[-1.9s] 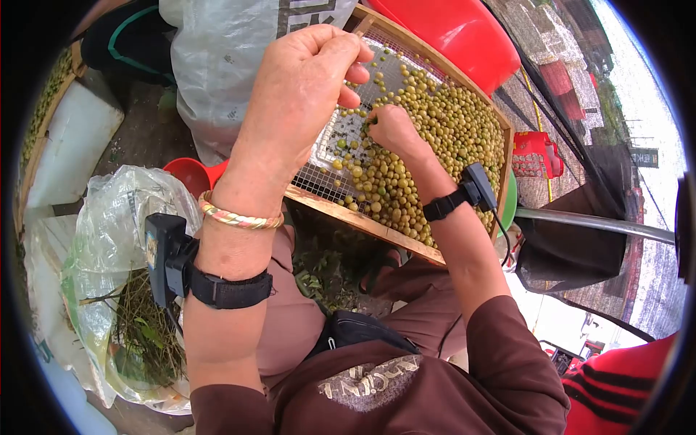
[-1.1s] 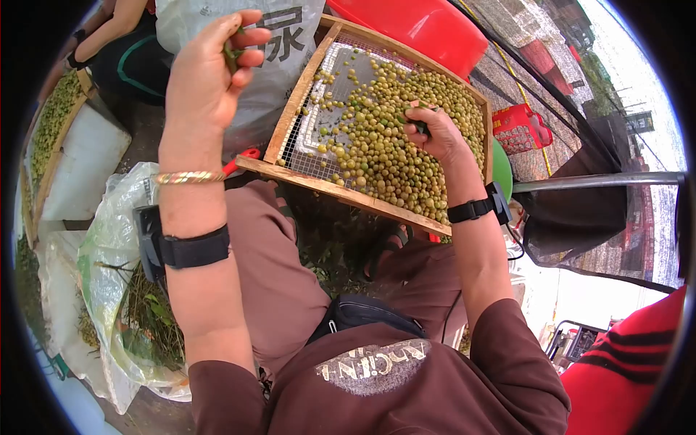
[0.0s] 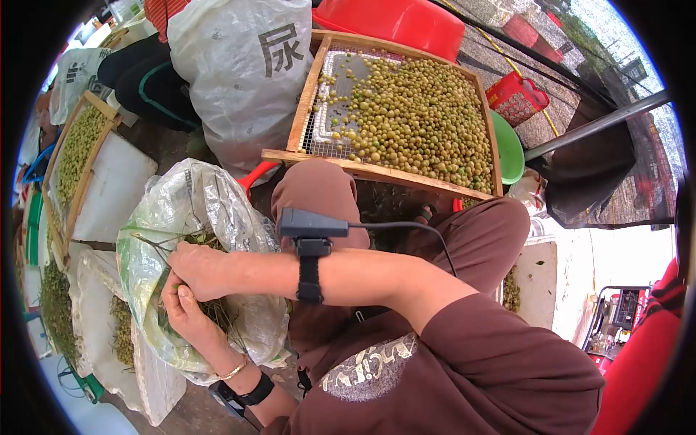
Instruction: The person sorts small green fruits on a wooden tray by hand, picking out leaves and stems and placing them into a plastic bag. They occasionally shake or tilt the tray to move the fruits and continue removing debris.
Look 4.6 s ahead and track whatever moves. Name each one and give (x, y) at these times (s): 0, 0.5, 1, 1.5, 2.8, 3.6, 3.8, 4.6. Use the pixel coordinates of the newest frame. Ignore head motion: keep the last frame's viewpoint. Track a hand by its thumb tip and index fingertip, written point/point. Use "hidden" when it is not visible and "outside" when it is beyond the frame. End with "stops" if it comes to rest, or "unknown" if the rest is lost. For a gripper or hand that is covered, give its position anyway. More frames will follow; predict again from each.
translucent woven plastic sack with green patch: (201, 261) (201, 261) (201, 261) (201, 261) (201, 261) (202, 280) (172, 335) (188, 319)
bunch of green stems and leaves: (201, 285) (201, 285) (201, 285) (201, 285) (201, 285) (193, 283) (142, 352) hidden
left hand: (183, 286)/(172, 272) (202, 295)/(194, 273) (191, 280)/(185, 272) (197, 288)/(183, 269) (191, 321)/(184, 313) (191, 295)/(166, 285) (151, 372)/(128, 356) (221, 275)/(191, 263)
right hand: (185, 285)/(184, 277) (233, 180)/(233, 171) (378, 91)/(381, 94) (397, 97)/(397, 102) (410, 77)/(408, 81) (210, 238)/(206, 228) (129, 331)/(132, 327) (297, 370)/(245, 363)

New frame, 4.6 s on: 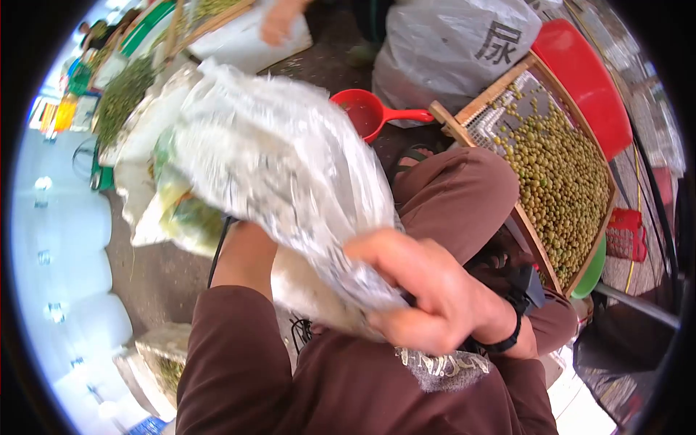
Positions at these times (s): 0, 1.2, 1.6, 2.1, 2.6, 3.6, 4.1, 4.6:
translucent woven plastic sack with green patch: (277, 179) (323, 178) (329, 179) (334, 179) (338, 180) (345, 194) stops
bunch of green stems and leaves: hidden (317, 191) (319, 185) (309, 189) (304, 176) (323, 193) stops
left hand: (317, 169)/(296, 139) (324, 187)/(301, 157) (312, 186)/(301, 152) (344, 172)/(348, 171) (362, 184)/(362, 186) (332, 158)/(333, 145) (313, 151)/(308, 147) (304, 149)/(309, 143)
right hand: (387, 312)/(347, 268) (422, 196)/(405, 156) (432, 201)/(422, 156) (427, 205)/(424, 160) (428, 201)/(422, 158) (431, 210)/(427, 167) (431, 210)/(428, 168) (436, 220)/(431, 178)

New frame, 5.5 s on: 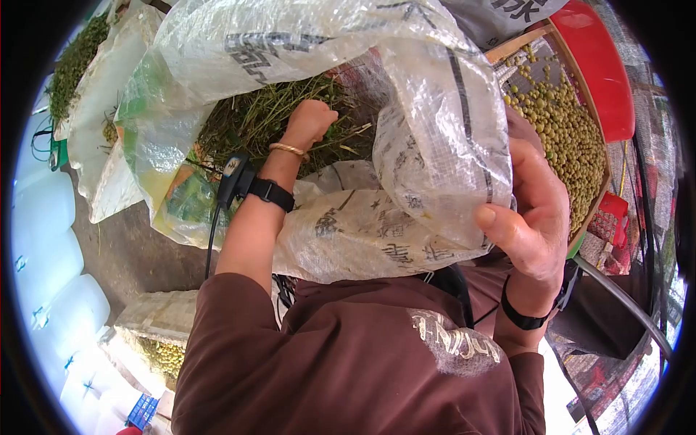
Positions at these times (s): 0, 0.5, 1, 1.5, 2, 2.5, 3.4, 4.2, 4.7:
translucent woven plastic sack with green patch: (321, 141) (270, 135) stops
bunch of green stems and leaves: (277, 125) (253, 140) stops
small leafy sprig with fruit: hidden hidden (300, 147) (303, 146) (309, 142) (258, 158) (640, 165) (602, 175) (610, 184)
left hand: (337, 110)/(330, 119) (309, 106)/(315, 112) (304, 117)/(311, 114) (306, 113)/(312, 113) (310, 104)/(315, 96) (252, 161)/(261, 143) (638, 166)/(642, 149) (592, 174)/(597, 161) (596, 193)/(607, 182)
right hand: (483, 216)/(477, 145) (261, 202)/(239, 177) (313, 107)/(309, 100) (305, 105)/(309, 105) (310, 112)/(312, 101) (602, 233)/(599, 207) (609, 208)/(608, 199) (604, 190)/(604, 177) (607, 193)/(600, 201)

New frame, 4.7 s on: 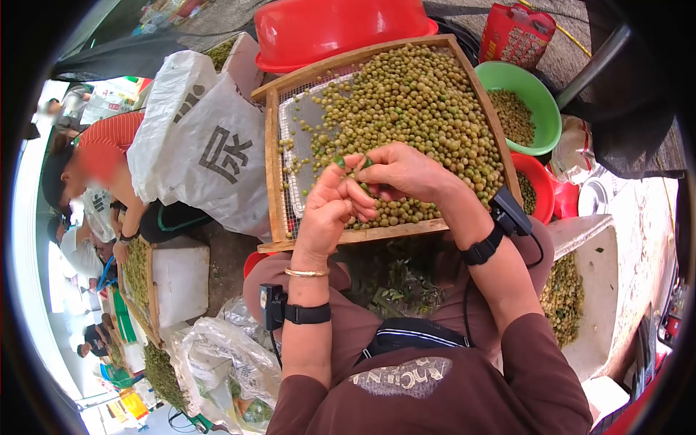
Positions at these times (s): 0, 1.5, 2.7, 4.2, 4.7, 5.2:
small leafy sprig with fruit: (353, 164) (337, 305) (352, 320) (344, 284) (338, 287) (338, 292)
left hand: (352, 206)/(359, 160) (323, 313)/(321, 309) (344, 318)/(344, 317) (360, 298)/(353, 298) (334, 299)/(344, 306) (325, 293)/(330, 295)
right hand: (362, 176)/(373, 187) (337, 300)/(340, 299) (349, 317)/(360, 322) (359, 279)/(345, 276) (354, 282)/(347, 282) (352, 295)/(355, 295)

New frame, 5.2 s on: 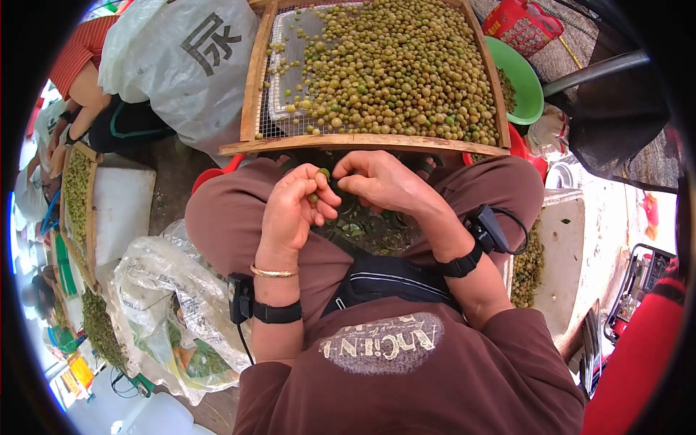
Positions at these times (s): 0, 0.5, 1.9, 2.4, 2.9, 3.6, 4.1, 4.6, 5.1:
left hand: (312, 180)/(319, 182) (274, 150)/(290, 138) (374, 92)/(386, 83) (269, 32)/(254, 26) (292, 66)/(291, 61) (284, 58)/(287, 59) (322, 48)/(325, 42) (293, 52)/(295, 47) (314, 53)/(310, 51)
right hand: (346, 186)/(347, 190) (370, 200)/(364, 187) (385, 102)/(384, 99) (549, 126)/(544, 118) (379, 4)/(377, 4) (321, 3)/(321, 8) (329, 9)/(327, 9) (330, 18)/(331, 16) (334, 38)/(334, 39)

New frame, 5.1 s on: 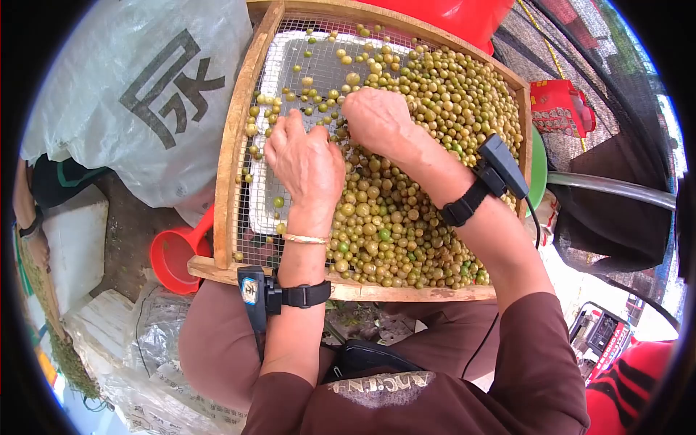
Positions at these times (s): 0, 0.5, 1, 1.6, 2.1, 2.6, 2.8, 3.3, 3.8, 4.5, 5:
left hand: (327, 142)/(322, 138) (283, 127)/(288, 129) (263, 217)/(266, 210) (334, 351)/(340, 338) (342, 347)/(346, 330) (283, 281)/(277, 255) (304, 244)/(295, 234) (328, 229)/(327, 216) (451, 243)/(447, 216) (416, 367)/(418, 341) (345, 326)/(339, 326)
right hand: (361, 119)/(359, 117) (434, 111)/(428, 117) (422, 422)/(412, 416) (393, 333)/(391, 324) (356, 192)/(350, 186) (365, 188)/(350, 175) (362, 221)/(354, 213) (450, 218)/(443, 206) (529, 259)/(528, 245) (597, 272)/(595, 259) (542, 212)/(540, 206)

